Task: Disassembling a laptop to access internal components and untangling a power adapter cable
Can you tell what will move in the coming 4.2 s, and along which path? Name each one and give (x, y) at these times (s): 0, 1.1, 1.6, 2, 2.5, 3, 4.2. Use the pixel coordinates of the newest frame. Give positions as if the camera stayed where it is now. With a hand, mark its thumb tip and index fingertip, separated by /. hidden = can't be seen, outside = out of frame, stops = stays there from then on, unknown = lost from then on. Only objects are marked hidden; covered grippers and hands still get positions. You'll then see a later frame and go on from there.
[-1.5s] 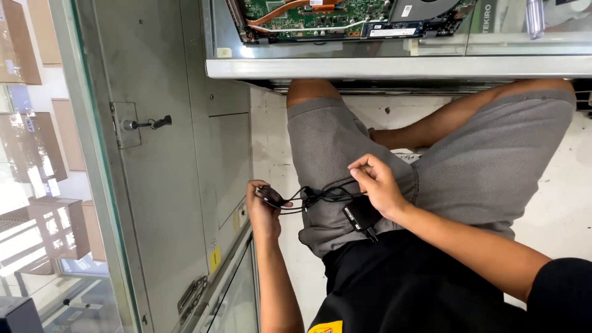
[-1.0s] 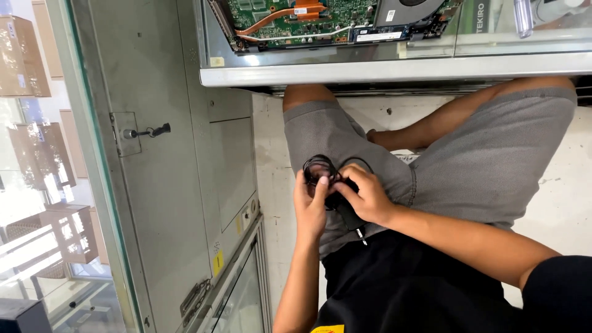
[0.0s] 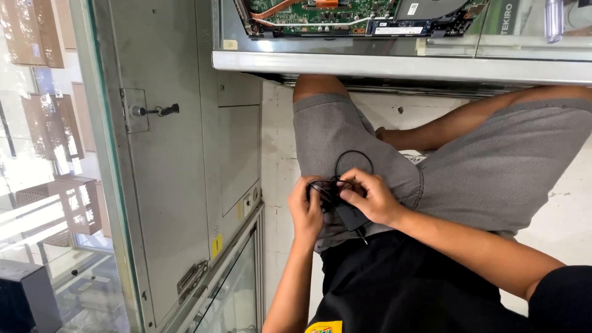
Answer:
black power adapter with cable: (346, 211) (348, 216) (346, 219) (347, 219) (349, 218) (348, 220) (397, 204)
left hand: (314, 183)/(324, 181) (303, 186)/(287, 172) (316, 195)/(299, 183) (322, 206)/(317, 200) (306, 209)/(306, 206) (292, 200)/(278, 192) (286, 202)/(303, 215)
right hand: (342, 191)/(340, 187) (363, 178)/(357, 164) (330, 192)/(330, 189) (344, 186)/(343, 188) (337, 190)/(341, 186) (364, 229)/(338, 223) (370, 212)/(373, 179)

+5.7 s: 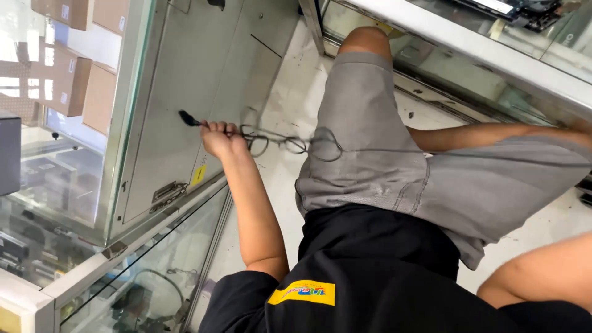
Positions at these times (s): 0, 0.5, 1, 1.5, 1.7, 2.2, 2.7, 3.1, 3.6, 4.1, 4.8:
black power adapter with cable: (319, 145) (365, 139) (569, 162) (453, 130) (469, 125) (432, 133) (413, 140) (451, 152) (571, 143) (497, 114) (460, 115)
left hand: (204, 129)/(209, 127) (297, 101)/(280, 91) (366, 116)/(358, 104) (387, 118)/(385, 118) (375, 98)/(372, 97) (403, 117)/(403, 112) (383, 108)/(376, 98) (379, 115)/(371, 103) (361, 101)/(355, 109) (283, 79)/(295, 76) (315, 98)/(304, 78)

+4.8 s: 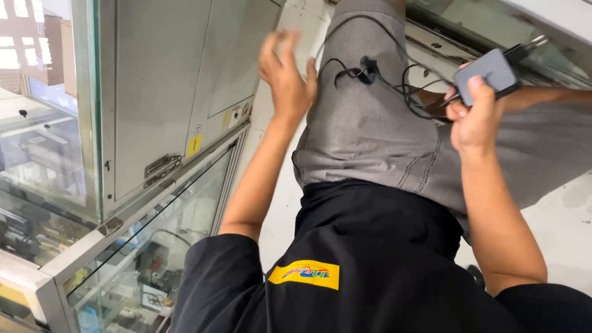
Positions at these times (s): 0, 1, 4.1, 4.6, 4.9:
black power adapter with cable: (485, 79) (508, 86) (361, 146) (369, 141) (367, 141)
left hand: (311, 59)/(298, 35) (372, 62)/(364, 61) (238, 59)/(252, 66) (304, 121)/(298, 117) (297, 118)/(285, 112)
right hand: (478, 80)/(470, 69) (478, 89)/(485, 73) unknown

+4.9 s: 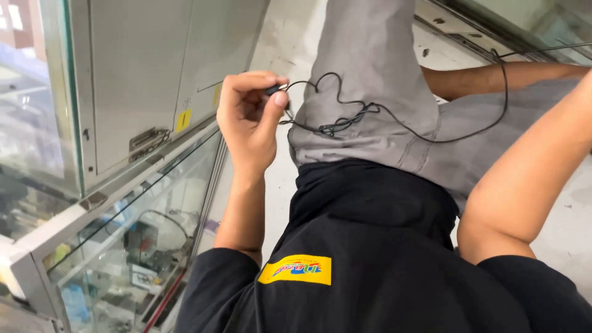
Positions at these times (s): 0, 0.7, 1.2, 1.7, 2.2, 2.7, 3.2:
black power adapter with cable: (359, 116) (348, 105) (372, 94) (355, 94) (397, 108) (400, 84) (402, 74)
left hand: (283, 89)/(270, 83) (324, 114)/(311, 103) (382, 104)/(368, 87) (336, 141)/(316, 141) (377, 119)/(370, 118) (371, 98)/(375, 98) (378, 90)/(380, 86)

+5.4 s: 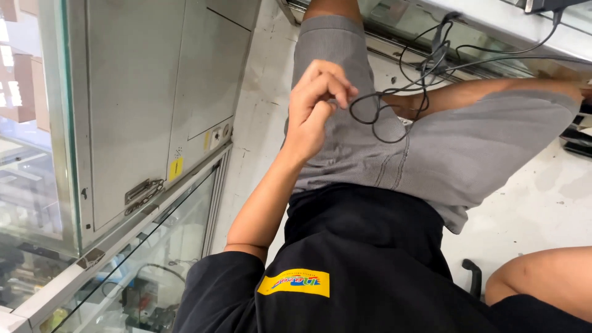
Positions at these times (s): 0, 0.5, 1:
black power adapter with cable: (427, 74) (499, 145) (487, 140)
left hand: (334, 107)/(346, 104) (487, 150)/(492, 124) (469, 150)/(453, 138)

